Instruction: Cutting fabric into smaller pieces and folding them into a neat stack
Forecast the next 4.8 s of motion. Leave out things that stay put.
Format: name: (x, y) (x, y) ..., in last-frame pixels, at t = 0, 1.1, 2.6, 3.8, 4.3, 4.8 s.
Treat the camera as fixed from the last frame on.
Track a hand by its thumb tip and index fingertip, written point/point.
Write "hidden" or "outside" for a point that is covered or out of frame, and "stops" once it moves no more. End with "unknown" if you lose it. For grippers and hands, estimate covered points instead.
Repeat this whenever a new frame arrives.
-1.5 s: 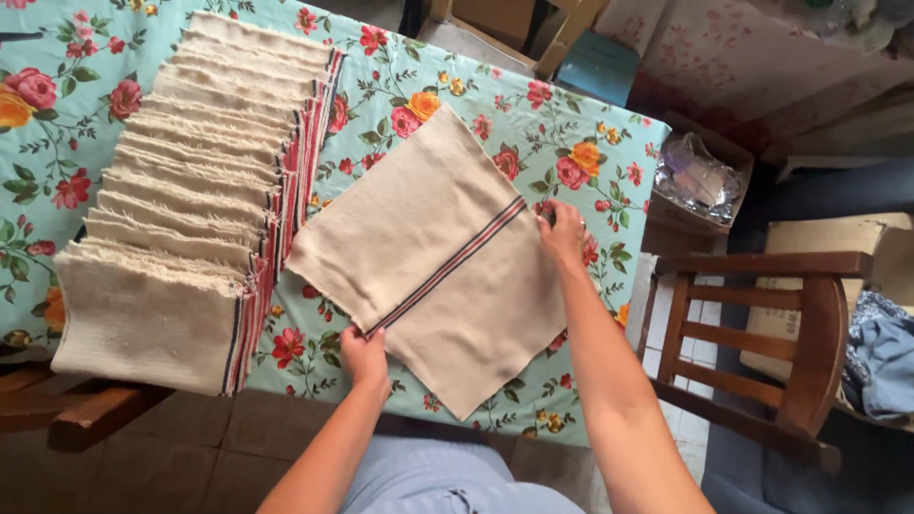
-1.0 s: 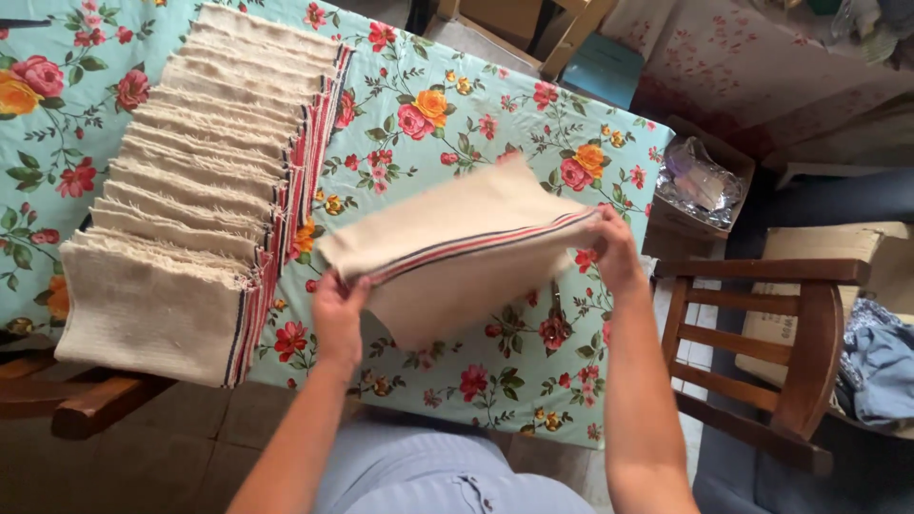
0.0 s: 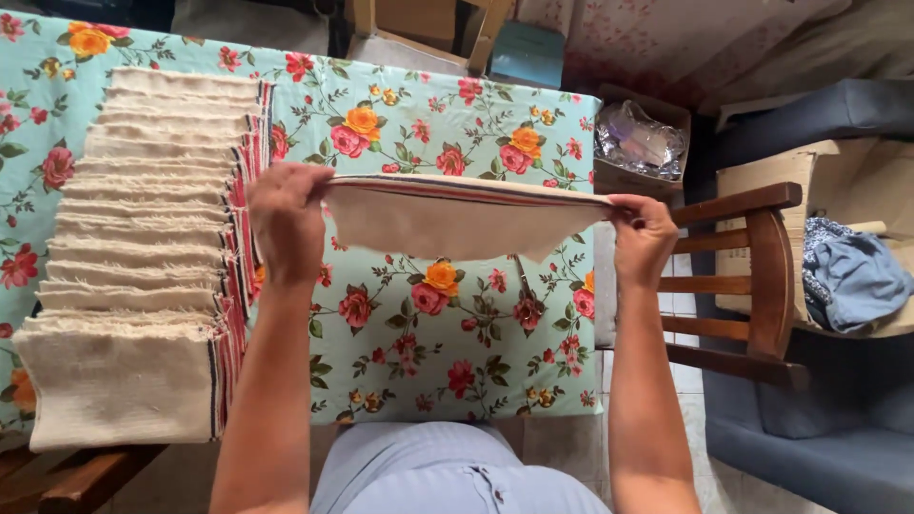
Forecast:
cream cloth with red and navy stripe: (464, 214) (418, 284) (429, 269) (415, 271) (412, 267) (419, 272)
left hand: (327, 177)/(329, 172) (332, 304)/(317, 309) (385, 364)/(381, 356) (393, 273)/(402, 246) (413, 306)/(391, 268) (405, 315)/(385, 297)
right hand: (602, 207)/(611, 200) (510, 319)/(523, 313) (493, 350)/(489, 340) (427, 265)/(417, 242) (417, 301)/(430, 255) (399, 353)/(392, 285)

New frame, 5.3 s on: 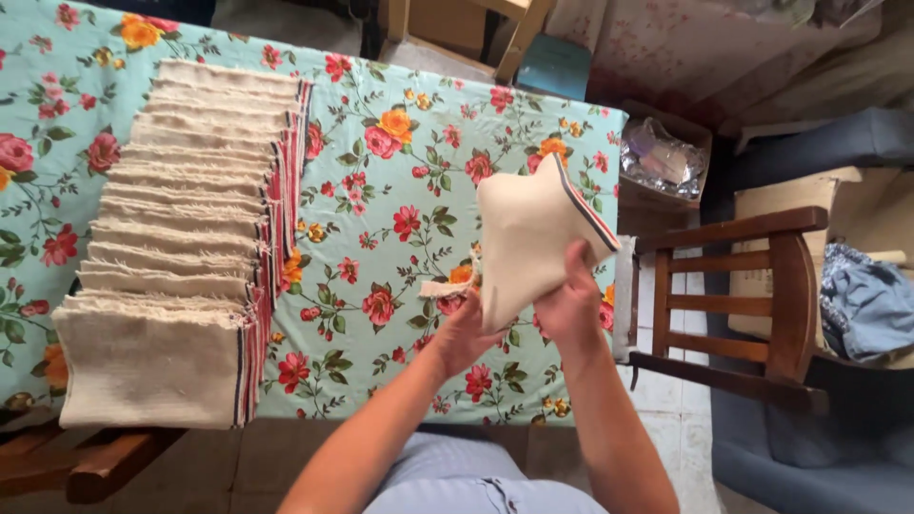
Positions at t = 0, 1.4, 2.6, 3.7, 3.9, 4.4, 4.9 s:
cream cloth with red and navy stripe: (536, 236) (419, 316) (244, 393) (142, 368) (155, 364) (175, 355) (162, 300)
overlapping stack of folded cream cloths: (190, 243) (190, 243) (190, 243) (190, 243) (190, 243) (174, 210) (110, 165)
left hand: (474, 280)/(507, 285) (332, 288)/(316, 294) (124, 387)/(148, 381) (61, 345)/(58, 319) (92, 341)/(83, 317) (145, 344)/(120, 316) (109, 289)/(76, 272)
right hand: (584, 239)/(556, 214) (488, 302)/(491, 320) (353, 361)/(343, 362) (218, 368)/(226, 353) (214, 374)/(240, 343) (209, 344)/(266, 316) (221, 301)/(263, 270)

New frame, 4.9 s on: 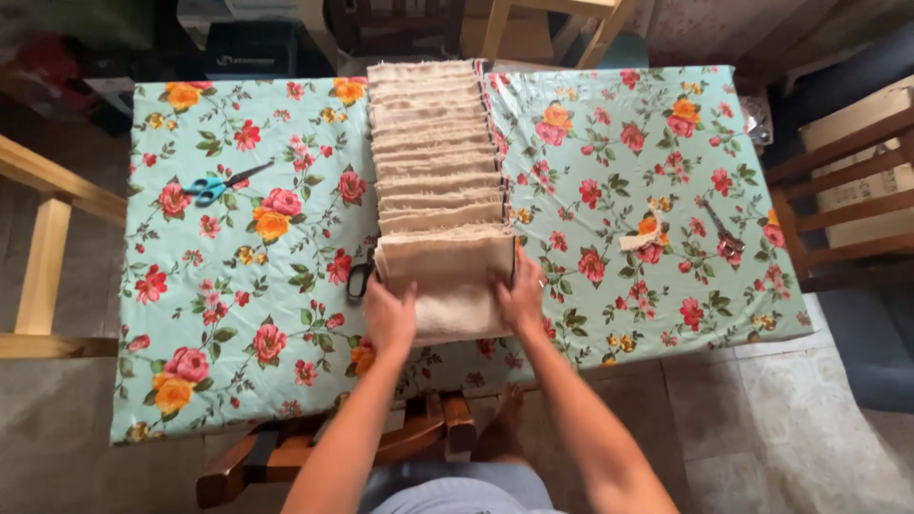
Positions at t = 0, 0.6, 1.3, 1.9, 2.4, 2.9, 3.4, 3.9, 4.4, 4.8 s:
cream cloth with red and navy stripe: (448, 288) (447, 286) (446, 306) (445, 306) (444, 310) (452, 311) (457, 328) (458, 322) (455, 312) (449, 309)
left hand: (413, 286)/(378, 280) (416, 330)/(393, 335) (401, 309)/(369, 292) (447, 306)/(435, 266) (428, 308)/(397, 267) (393, 276)/(387, 271) (413, 307)/(405, 312) (405, 292)/(410, 285) (395, 273)/(396, 274) (465, 309)/(456, 274)
right hand: (491, 280)/(517, 248) (497, 310)/(517, 320) (503, 285)/(521, 274) (450, 302)/(461, 259) (460, 295)/(480, 250) (491, 269)/(495, 261) (513, 310)/(509, 302) (502, 273)/(503, 257) (503, 263)/(504, 248) (463, 294)/(466, 260)

